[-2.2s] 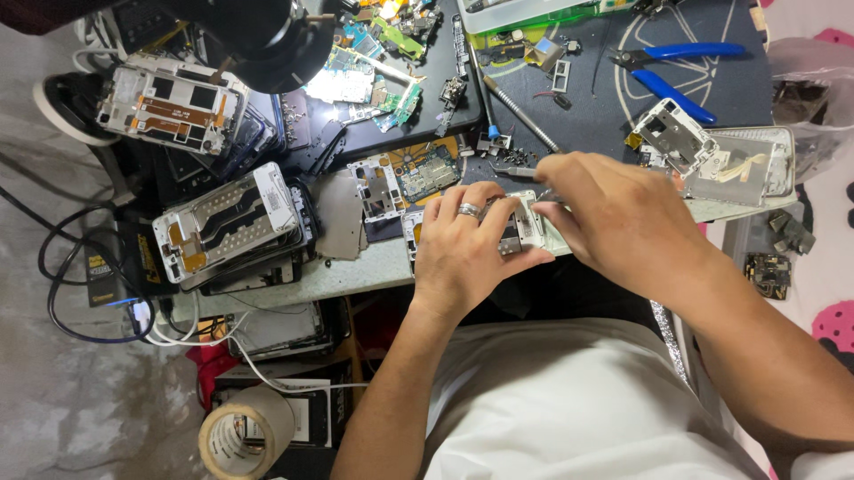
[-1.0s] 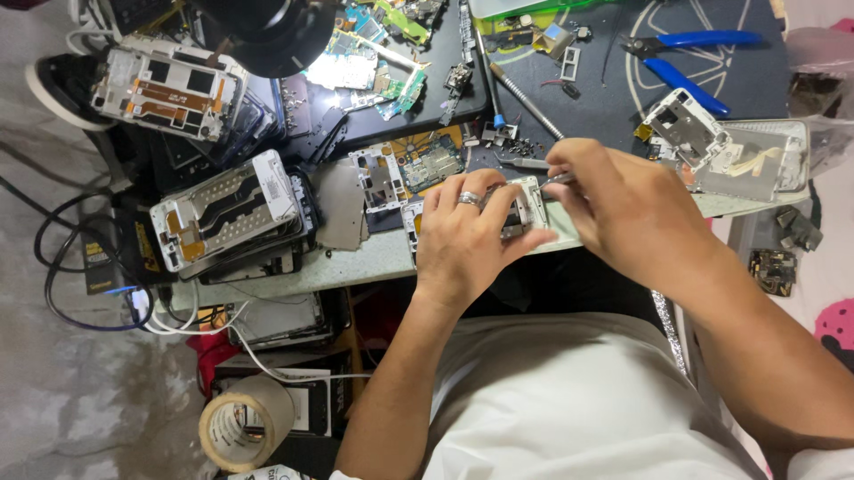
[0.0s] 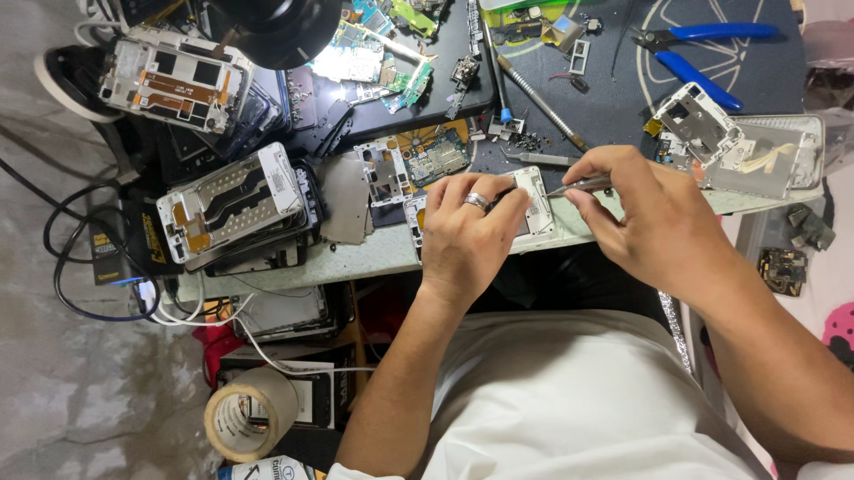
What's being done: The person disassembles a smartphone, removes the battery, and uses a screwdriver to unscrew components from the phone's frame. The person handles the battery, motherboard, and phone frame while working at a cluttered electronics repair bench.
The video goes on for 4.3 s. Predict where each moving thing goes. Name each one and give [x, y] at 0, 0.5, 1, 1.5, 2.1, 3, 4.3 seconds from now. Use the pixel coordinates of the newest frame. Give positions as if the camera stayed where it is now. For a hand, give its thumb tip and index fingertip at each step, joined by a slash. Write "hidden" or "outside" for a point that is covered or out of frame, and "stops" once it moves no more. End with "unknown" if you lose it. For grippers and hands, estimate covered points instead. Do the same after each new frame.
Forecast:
small metal screwdriver: [587, 185] [574, 184] [561, 191] [564, 192] [561, 190] [581, 191] [593, 209]
left hand: [522, 204]/[521, 197] [528, 150]/[533, 129] [535, 214]/[524, 195] [534, 216]/[524, 198] [534, 214]/[523, 198] [521, 208]/[521, 203] [536, 232]/[513, 182]
right hand: [566, 196]/[585, 165] [555, 200]/[578, 167] [561, 201]/[565, 169] [559, 205]/[562, 173] [555, 203]/[561, 166] [568, 203]/[585, 172] [572, 222]/[592, 189]

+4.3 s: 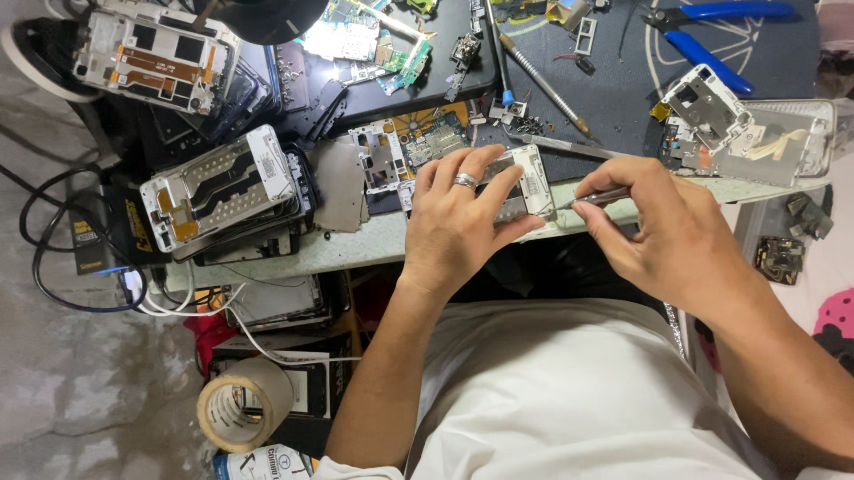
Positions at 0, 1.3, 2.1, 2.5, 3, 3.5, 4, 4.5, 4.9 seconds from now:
small metal screwdriver: [600, 197] [565, 208] [564, 214] [569, 209] [583, 202] [569, 197] [549, 201] [535, 195] [536, 192]
left hand: [539, 221]/[516, 169] [534, 225]/[517, 169] [533, 224]/[517, 170] [531, 223]/[516, 169] [533, 224]/[523, 185] [513, 208]/[509, 203] stops
right hand: [578, 210]/[600, 175] [566, 222]/[571, 195] [568, 224]/[573, 196] [571, 220]/[572, 191] [569, 217]/[578, 189] [557, 205]/[571, 178] [542, 208]/[550, 185] [534, 201]/[540, 178] [537, 205]/[537, 178]

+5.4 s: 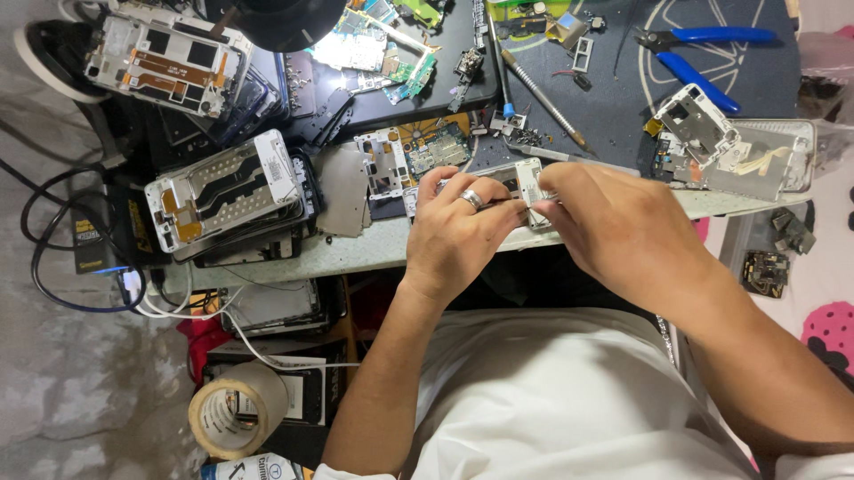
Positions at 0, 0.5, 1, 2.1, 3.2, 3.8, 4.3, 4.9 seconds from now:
small metal screwdriver: [548, 197] [547, 200] [563, 197] [548, 176] [545, 185] [542, 179] [541, 184] [561, 181]
left hand: [521, 219]/[521, 211] [522, 219]/[520, 210] [521, 217]/[516, 210] [520, 215]/[512, 212] [516, 205]/[517, 191] stops
right hand: [539, 216]/[548, 185] [545, 212]/[550, 183] [552, 210]/[562, 179] [530, 186]/[549, 166] [547, 196]/[553, 168] [537, 196]/[546, 164] [542, 190]/[544, 162] [545, 194]/[558, 161]

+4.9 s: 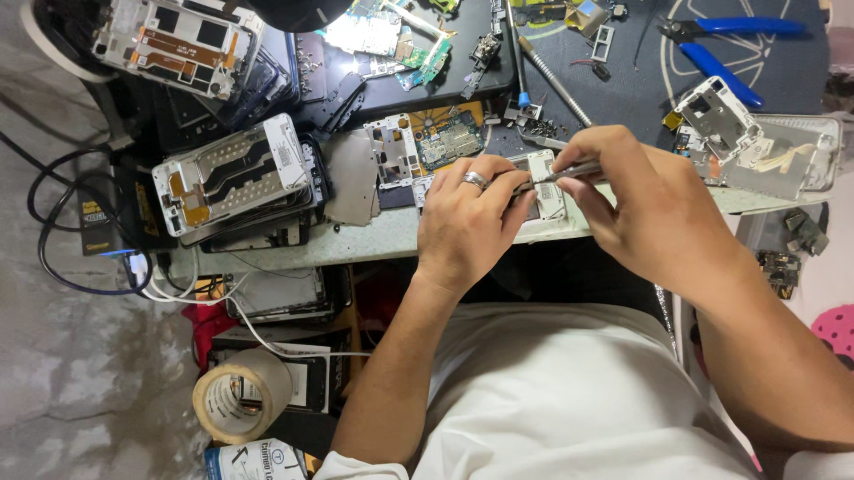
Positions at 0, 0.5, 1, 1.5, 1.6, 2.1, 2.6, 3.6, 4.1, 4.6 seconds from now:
small metal screwdriver: [576, 171] [585, 172] [585, 172] [592, 200] [591, 206] [587, 207] [552, 219] [558, 214] stops
right hand: [559, 185]/[575, 150] [566, 182]/[585, 151] [563, 185]/[584, 153] [571, 212]/[588, 182] [572, 218]/[589, 189] [571, 221]/[580, 195] [563, 226]/[571, 199] stops

